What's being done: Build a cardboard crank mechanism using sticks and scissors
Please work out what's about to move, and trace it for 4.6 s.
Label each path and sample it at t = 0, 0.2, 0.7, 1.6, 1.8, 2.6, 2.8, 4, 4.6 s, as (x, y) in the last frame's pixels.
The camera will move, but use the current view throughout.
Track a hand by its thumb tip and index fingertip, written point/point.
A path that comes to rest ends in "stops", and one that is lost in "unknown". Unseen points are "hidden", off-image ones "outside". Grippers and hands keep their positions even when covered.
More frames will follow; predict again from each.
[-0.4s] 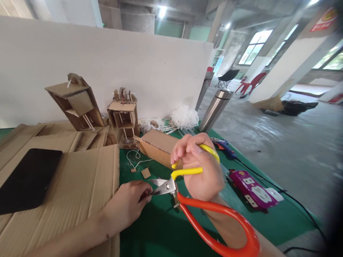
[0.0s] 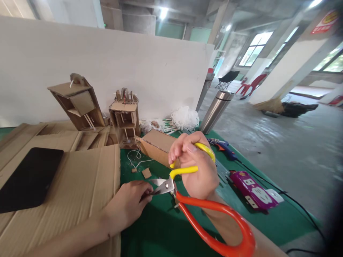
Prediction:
scissors with red and yellow handles: (174, 186) (172, 186) (177, 183) (195, 168) stops
small cardboard piece: (150, 193) (149, 193) (150, 188) (149, 184) (150, 183) (147, 181) stops
left hand: (148, 196)/(152, 198) (148, 196)/(152, 198) (151, 191)/(155, 190) (146, 188)/(149, 185) (149, 187)/(151, 178) (147, 184)/(145, 176) (147, 185)/(143, 181) (148, 182)/(145, 185) (146, 183)/(145, 184)
right hand: (187, 146)/(185, 156) (184, 145)/(184, 157) (198, 139)/(196, 154) (231, 128)/(225, 136) (232, 130)/(226, 137) (224, 135)/(220, 139) (223, 135)/(221, 140) (225, 136)/(223, 140) (221, 136)/(220, 141)

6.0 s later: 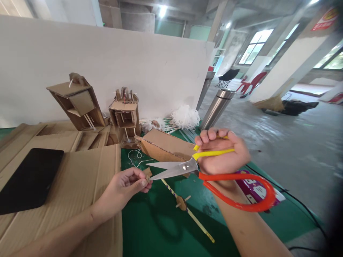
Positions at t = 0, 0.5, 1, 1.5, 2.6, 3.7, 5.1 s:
left hand: (149, 179)/(145, 184) (145, 182)/(145, 184) (149, 179)/(144, 183) (148, 181)/(144, 184) (149, 176)/(144, 182) (151, 183)/(150, 176) (152, 183)/(150, 179)
right hand: (228, 134)/(225, 139) (220, 135)/(218, 139) (226, 134)/(222, 138) (216, 135)/(215, 140) (219, 135)/(217, 139) stops

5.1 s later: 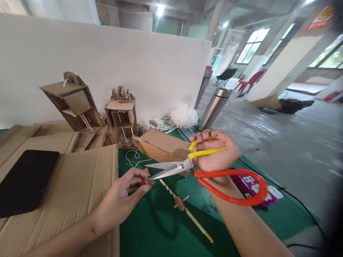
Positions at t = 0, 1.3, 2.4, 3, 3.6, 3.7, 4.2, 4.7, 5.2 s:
left hand: (149, 183)/(147, 180) (144, 176)/(146, 174) (148, 183)/(148, 183) (149, 184)/(152, 179) (149, 185)/(150, 181) (149, 186)/(150, 182) (149, 185)/(147, 182) (148, 187)/(147, 183) (148, 184)/(150, 180)

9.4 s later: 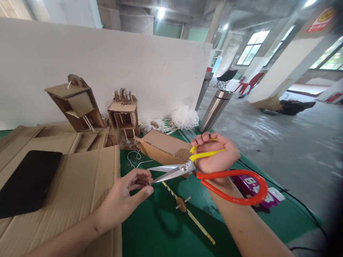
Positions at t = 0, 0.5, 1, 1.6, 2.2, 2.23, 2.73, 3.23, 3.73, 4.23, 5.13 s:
scissors with red and yellow handles: (192, 166) (192, 167) (192, 167) (192, 167) (192, 166) (192, 166) (191, 167) (191, 167) (196, 167) (268, 188) (225, 197)
left hand: (151, 184)/(152, 179) (151, 186)/(152, 181) (151, 188)/(151, 184) (150, 186)/(149, 181) (150, 188)/(150, 181) (150, 188)/(151, 180) (151, 189)/(150, 183) (148, 188)/(148, 186) (145, 182)/(149, 180) stops
right hand: (215, 137)/(216, 140) (216, 136)/(216, 140) (216, 136)/(216, 141) (216, 135)/(216, 140) (215, 138)/(215, 140) (215, 138)/(216, 140) (215, 137)/(214, 140) (214, 138)/(214, 141) (222, 136)/(221, 138) (224, 169)/(238, 178) (193, 176)/(206, 169)

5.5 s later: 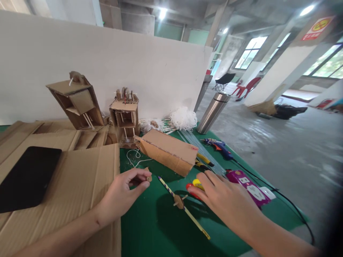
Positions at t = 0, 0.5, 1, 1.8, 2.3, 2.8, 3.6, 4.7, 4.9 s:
cardboard disc on a short stick: (178, 201) (178, 201) (178, 201) (168, 182) (159, 172) (159, 173) (158, 174) stops
right hand: (191, 186)/(202, 186) (200, 179)/(199, 176) (195, 174)/(192, 164) (166, 190)/(161, 179) (158, 179)/(155, 168) (158, 180)/(154, 169) (158, 181)/(153, 171) (159, 172)/(164, 179) (159, 171)/(166, 179)

